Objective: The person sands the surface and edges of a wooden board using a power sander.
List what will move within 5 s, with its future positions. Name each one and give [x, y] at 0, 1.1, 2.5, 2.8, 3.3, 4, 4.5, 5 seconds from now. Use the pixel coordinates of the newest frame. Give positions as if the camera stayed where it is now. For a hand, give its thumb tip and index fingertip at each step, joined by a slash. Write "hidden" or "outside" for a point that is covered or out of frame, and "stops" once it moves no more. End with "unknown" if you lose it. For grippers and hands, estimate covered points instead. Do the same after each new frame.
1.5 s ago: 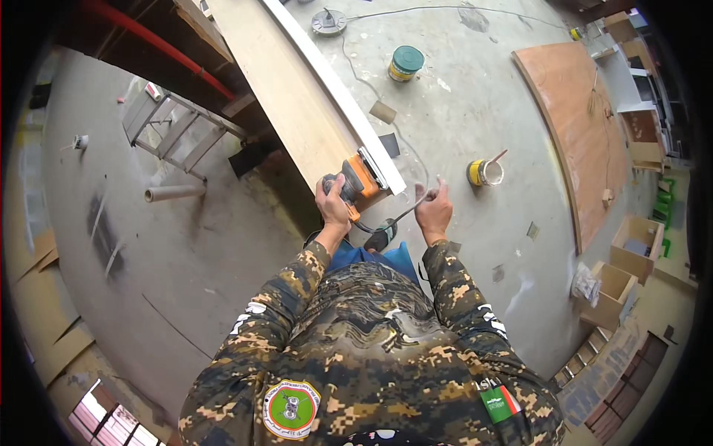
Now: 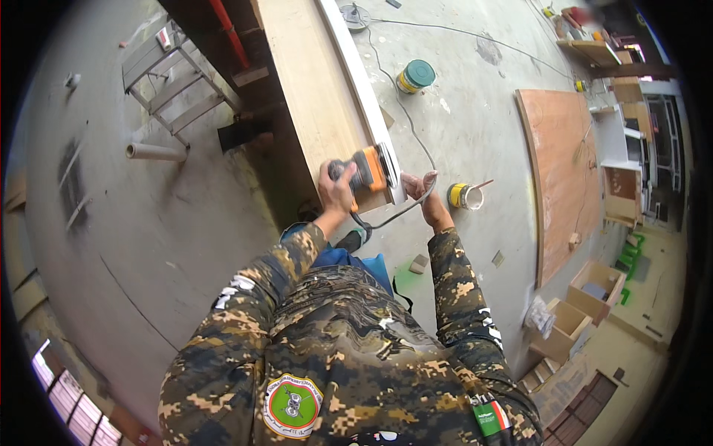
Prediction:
orange and grey corded power sander: [364, 172] [343, 91] [357, 107] [340, 59] [357, 93] [359, 109] [343, 51] [361, 115]
left hand: [351, 165]/[340, 164] [329, 81]/[321, 89] [346, 101]/[332, 103] [327, 51]/[320, 61] [348, 86]/[334, 91] [351, 103]/[337, 104] [330, 42]/[321, 52] [354, 112]/[337, 111]
right hand: [433, 172]/[401, 176] [417, 169]/[402, 181] [443, 152]/[419, 151] [433, 150]/[418, 149] [448, 160]/[426, 159] [441, 157]/[422, 156] [435, 152]/[423, 157] [441, 155]/[422, 153]

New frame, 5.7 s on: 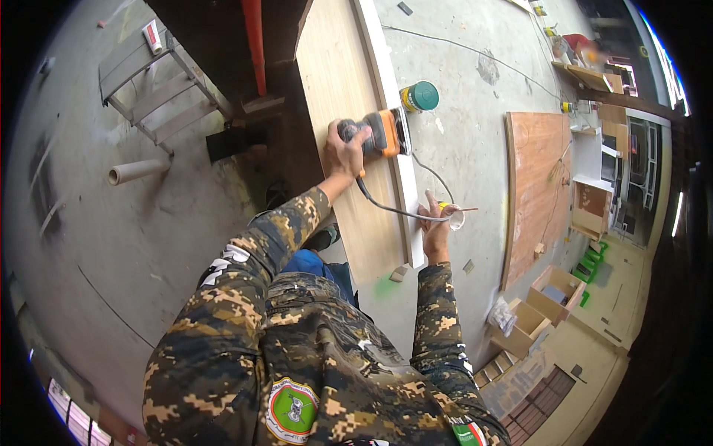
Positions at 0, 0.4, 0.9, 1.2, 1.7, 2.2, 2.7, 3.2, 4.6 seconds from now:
orange and grey corded power sander: [375, 135] [385, 197] [388, 230] [380, 214] [364, 129] [362, 114] [375, 199] [382, 243] [367, 47]
left hand: [368, 128]/[346, 124] [378, 194]/[358, 185] [380, 228]/[363, 217] [373, 212]/[355, 201] [354, 122]/[337, 121] [352, 105]/[338, 105] [365, 196]/[348, 188] [373, 242]/[355, 230] [359, 36]/[341, 42]
right hand: [453, 204]/[431, 194] [457, 201]/[424, 187] [452, 225]/[421, 205] [452, 229]/[420, 209] [431, 226]/[418, 211] [441, 194]/[413, 188] [451, 218]/[412, 201] [444, 237]/[412, 214] [436, 165]/[417, 162]

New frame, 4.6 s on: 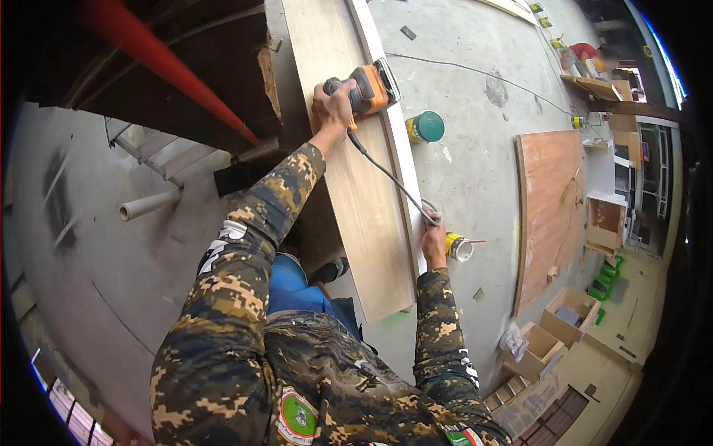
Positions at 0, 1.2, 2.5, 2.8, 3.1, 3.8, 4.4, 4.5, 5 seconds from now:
orange and grey corded power sander: [363, 90] [385, 135] [365, 262] [371, 267] [393, 254] [455, 219] [483, 120] [484, 103] [494, 39]
left hand: [353, 81]/[337, 86] [377, 127]/[354, 127] [352, 261]/[347, 255] [355, 268]/[353, 263] [372, 258]/[365, 249] [445, 236]/[428, 219] [505, 172]/[495, 143] [496, 167]/[480, 139] [477, 102]/[464, 102]
right hand: [437, 210]/[420, 204] [454, 203]/[423, 199] [429, 273]/[405, 249] [432, 273]/[412, 248] [426, 267]/[421, 256] [436, 252]/[462, 237] [481, 141]/[500, 120] [488, 126]/[489, 111] [512, 44]/[496, 46]

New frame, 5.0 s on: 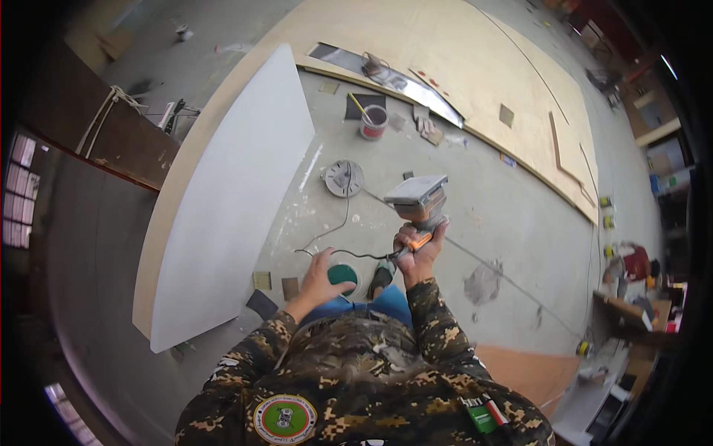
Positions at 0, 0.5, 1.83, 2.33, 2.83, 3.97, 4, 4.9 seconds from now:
orange and grey corded power sander: [419, 205] [418, 127] [265, 51] [271, 55] [242, 52] [281, 60] [280, 61] [268, 79]
left hand: [348, 270]/[332, 262] [310, 239]/[307, 243] [310, 126]/[301, 135] [280, 132]/[281, 134] [327, 50]/[322, 58] [249, 161]/[216, 209] stops
right hand: [448, 220]/[418, 215] [441, 137]/[415, 130] [247, 48]/[248, 53] [253, 56]/[256, 60] [228, 37]/[231, 49] [269, 64]/[266, 69] [270, 65]/[266, 70] [253, 81]/[250, 87]

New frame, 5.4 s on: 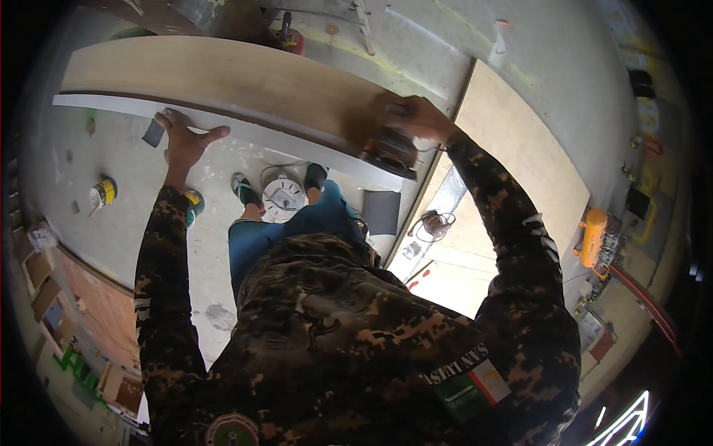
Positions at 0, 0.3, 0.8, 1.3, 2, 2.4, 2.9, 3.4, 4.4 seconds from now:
orange and grey corded power sander: [392, 145] [327, 116] [351, 151] [253, 127] [262, 137] [221, 127] [227, 143] [215, 145] [251, 159]
left hand: [226, 130]/[162, 110] [228, 128]/[166, 109] [161, 135]/[150, 149] [179, 141]/[181, 137] [185, 152]/[186, 145] [188, 153]/[185, 148] [196, 162]/[197, 153] [201, 160]/[196, 157] [193, 167]/[195, 159]
right hand: [383, 121]/[379, 108] [317, 95]/[322, 88] [340, 124]/[342, 114] [238, 105]/[246, 85] [245, 112]/[262, 100] [209, 102]/[220, 86] [214, 116]/[221, 98] [201, 119]/[213, 99] [241, 133]/[248, 112]

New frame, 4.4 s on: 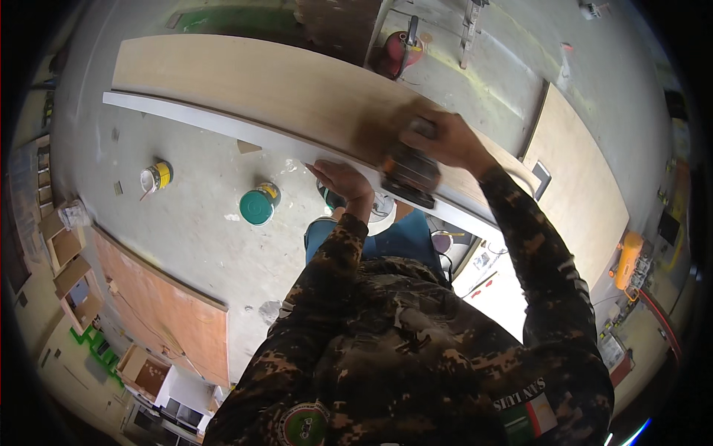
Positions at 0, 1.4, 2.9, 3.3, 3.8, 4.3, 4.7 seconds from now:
orange and grey corded power sander: [411, 167] [439, 181] [410, 165] [502, 214] [472, 200] [514, 228] [525, 230]
left hand: [312, 163]/[306, 153] [302, 162]/[296, 149] [297, 155]/[308, 150] [287, 153]/[297, 154] [274, 157]/[282, 150] [294, 148]/[300, 139] [282, 153]/[291, 145]
right hand: [407, 139]/[408, 117] [433, 156]/[431, 135] [404, 139]/[405, 122] [502, 197]/[502, 177] [470, 179]/[469, 162] [516, 213]/[516, 197] [524, 215]/[524, 201]

